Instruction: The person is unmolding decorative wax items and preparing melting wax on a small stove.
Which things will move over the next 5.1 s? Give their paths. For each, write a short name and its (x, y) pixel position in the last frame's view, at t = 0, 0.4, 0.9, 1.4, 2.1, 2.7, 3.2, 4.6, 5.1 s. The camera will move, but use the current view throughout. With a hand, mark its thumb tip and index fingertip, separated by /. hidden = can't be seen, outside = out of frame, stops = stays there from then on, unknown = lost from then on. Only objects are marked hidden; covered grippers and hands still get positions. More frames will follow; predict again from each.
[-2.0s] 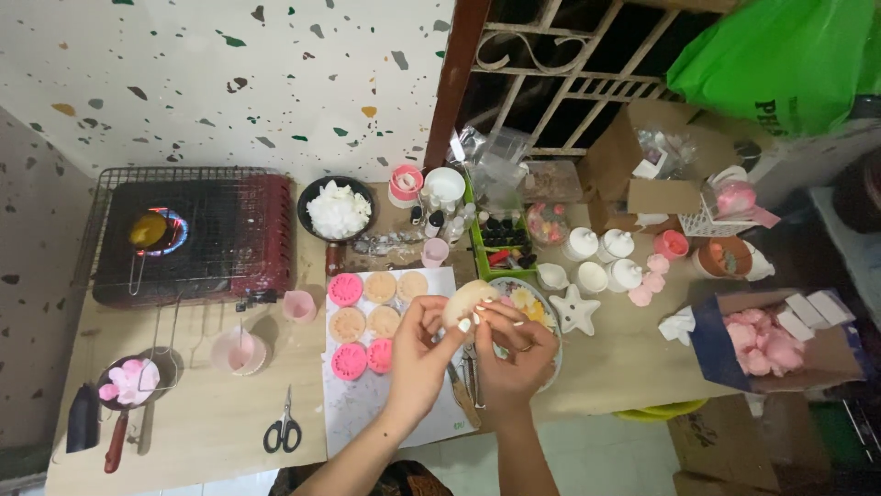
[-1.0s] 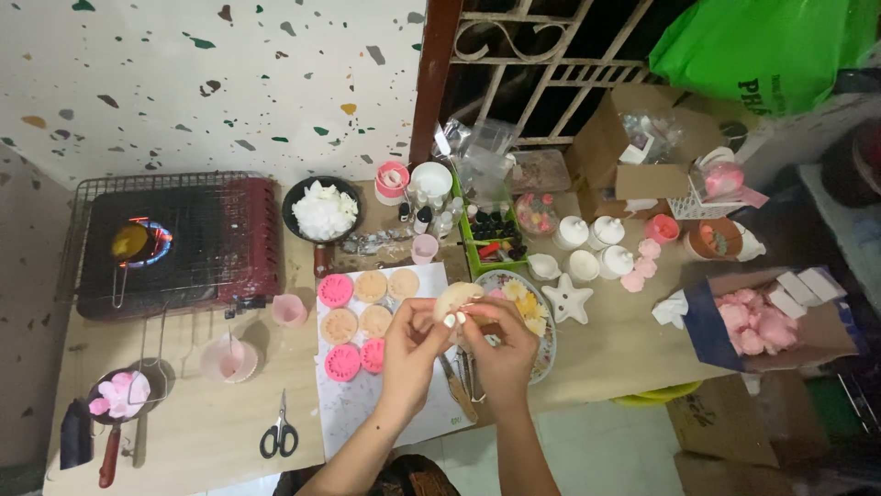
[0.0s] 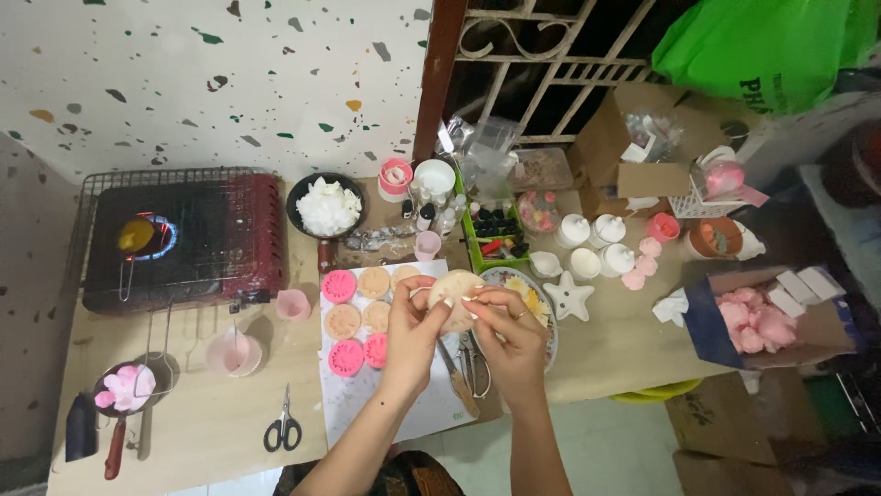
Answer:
round beige silicone mold: (456, 298) (459, 295) (462, 294) (464, 293) (463, 292) (462, 291) (449, 290) (454, 284) (451, 277)
left hand: (446, 303)/(434, 282) (449, 306)/(433, 279) (453, 309)/(431, 279) (455, 306)/(430, 274) (454, 303)/(433, 278) (441, 291)/(429, 276) (437, 290)/(427, 280) (436, 281)/(443, 279) (438, 282)/(439, 281)
right hand: (479, 318)/(468, 300) (473, 310)/(505, 274) (472, 312)/(502, 289) (466, 310)/(498, 290) (469, 306)/(500, 289) (480, 296)/(496, 277) (464, 294)/(469, 283) (471, 274)/(469, 255) (454, 291)/(457, 282)

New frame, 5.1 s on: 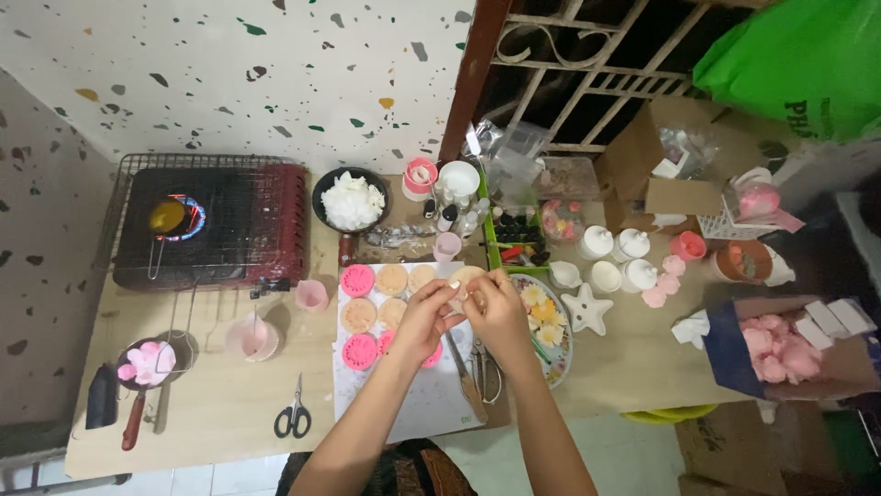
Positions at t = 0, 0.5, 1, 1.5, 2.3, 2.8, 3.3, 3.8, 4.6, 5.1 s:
round beige silicone mold: (467, 282) (465, 285) (448, 301) (452, 298) (450, 283) (450, 284) (449, 285) (448, 284) (451, 282) (453, 297)
left hand: (453, 287)/(454, 286) (451, 294)/(450, 291) (438, 308)/(440, 305) (418, 316)/(421, 309) (359, 352)/(365, 344) (349, 367)/(353, 360) (344, 375)/(349, 368) (338, 379)/(343, 372) (338, 385)/(344, 379) (427, 305)/(434, 295)
right hand: (469, 298)/(473, 289) (462, 298)/(466, 294) (455, 310)/(456, 304) (461, 296)/(464, 297) (446, 287)/(445, 280) (453, 289)/(456, 285) (451, 287)/(453, 287) (457, 290)/(461, 285) (459, 286)/(465, 287) (470, 302)/(473, 296)

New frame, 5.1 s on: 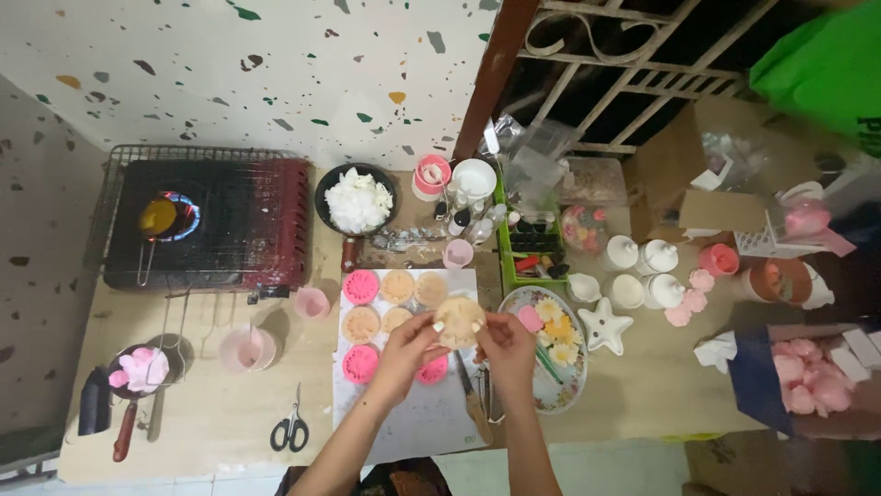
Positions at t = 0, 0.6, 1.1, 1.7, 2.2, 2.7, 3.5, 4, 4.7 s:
round beige silicone mold: (458, 321) (470, 357) (476, 362) (455, 342) (457, 308) (456, 288) (456, 291) (455, 292) (455, 277)
left hand: (430, 330)/(438, 316) (444, 368)/(455, 351) (452, 384)/(463, 365) (429, 348)/(436, 334) (433, 318)/(437, 311) (340, 419)/(351, 414) (322, 467)/(323, 448) (325, 482)/(319, 456) (308, 457)/(318, 448)
right hand: (478, 328)/(481, 320) (473, 370)/(479, 358) (478, 372)/(488, 365) (474, 351)/(476, 342) (471, 314)/(475, 304) (467, 290)/(470, 290) (453, 295)/(455, 291) (457, 296)/(463, 293) (473, 298)/(475, 292)

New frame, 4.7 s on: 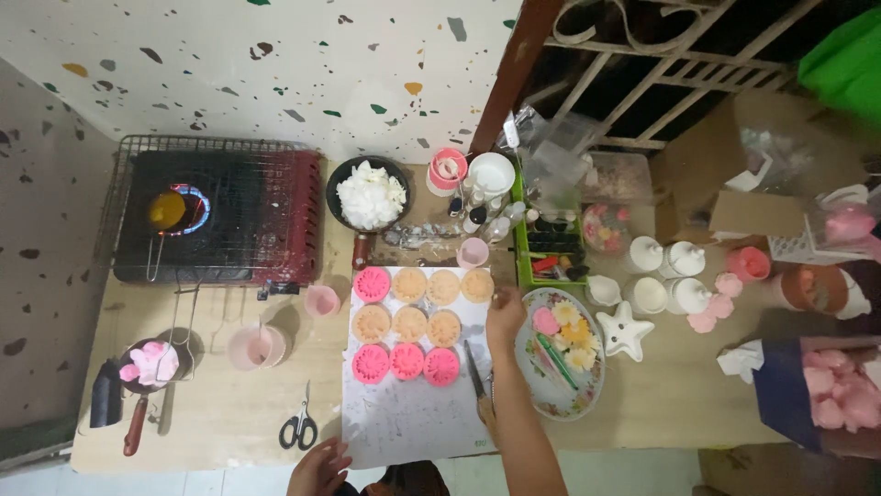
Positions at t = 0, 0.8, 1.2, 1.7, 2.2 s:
black pan of white wax flakes: (369, 194) (369, 194) (353, 170) (177, 152) (128, 180)
small metal melting cup with wire handle: (167, 211) (167, 211) (178, 202) (164, 204) (83, 257)
left hand: (327, 447)/(337, 438) (180, 323)/(179, 318) (195, 275)/(204, 275) (186, 274)/(201, 278) (131, 336)/(147, 333)
right hand: (499, 297)/(501, 291) (385, 262)/(403, 262) (373, 250)/(389, 247) (251, 244)/(261, 235) (210, 261)/(222, 263)

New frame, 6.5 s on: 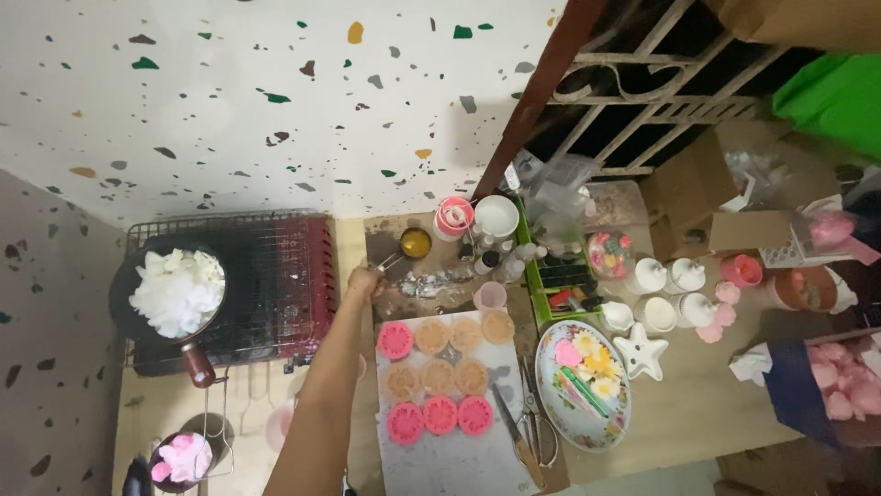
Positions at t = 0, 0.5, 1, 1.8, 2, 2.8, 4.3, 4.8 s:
round beige silicone mold: (497, 327) (497, 327) (497, 327) (497, 327) (497, 327) (497, 327) (494, 404) (522, 398)
left hand: (382, 267)/(385, 270) (367, 234)/(374, 239) (475, 392)/(457, 359) (261, 387)/(259, 388) (216, 358)/(188, 374) (198, 347)/(187, 358) (478, 416)/(488, 399) (519, 430)/(532, 426)

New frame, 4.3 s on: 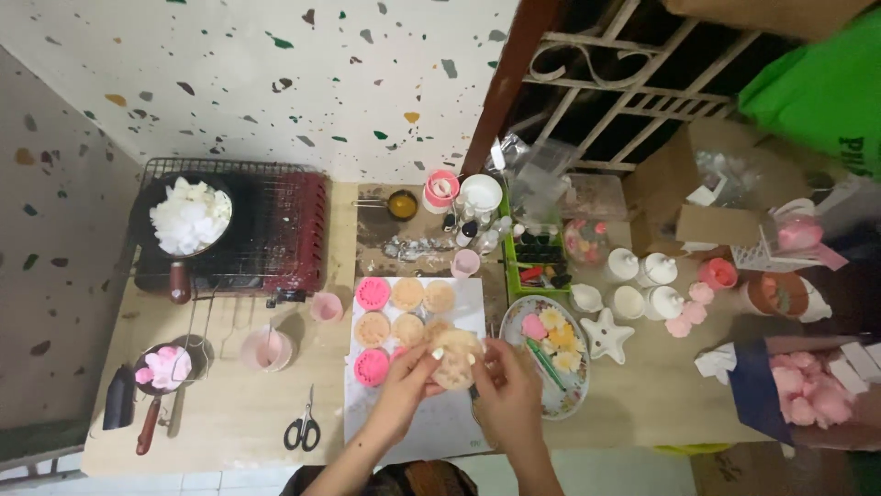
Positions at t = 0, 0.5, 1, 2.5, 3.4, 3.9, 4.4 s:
round beige silicone mold: (454, 358) (476, 347) (484, 354) (477, 360) (460, 334) (508, 299) (463, 305)
left hand: (433, 359)/(447, 348) (462, 363)/(476, 363) (473, 373)/(487, 370) (457, 357)/(473, 355) (442, 323)/(452, 321) (423, 304)/(433, 295) (355, 389)/(360, 381)
right hand: (472, 365)/(477, 352) (482, 378)/(486, 364) (487, 377)/(493, 370) (485, 380)/(490, 372) (474, 338)/(475, 329) (515, 310)/(523, 305) (465, 310)/(470, 309)

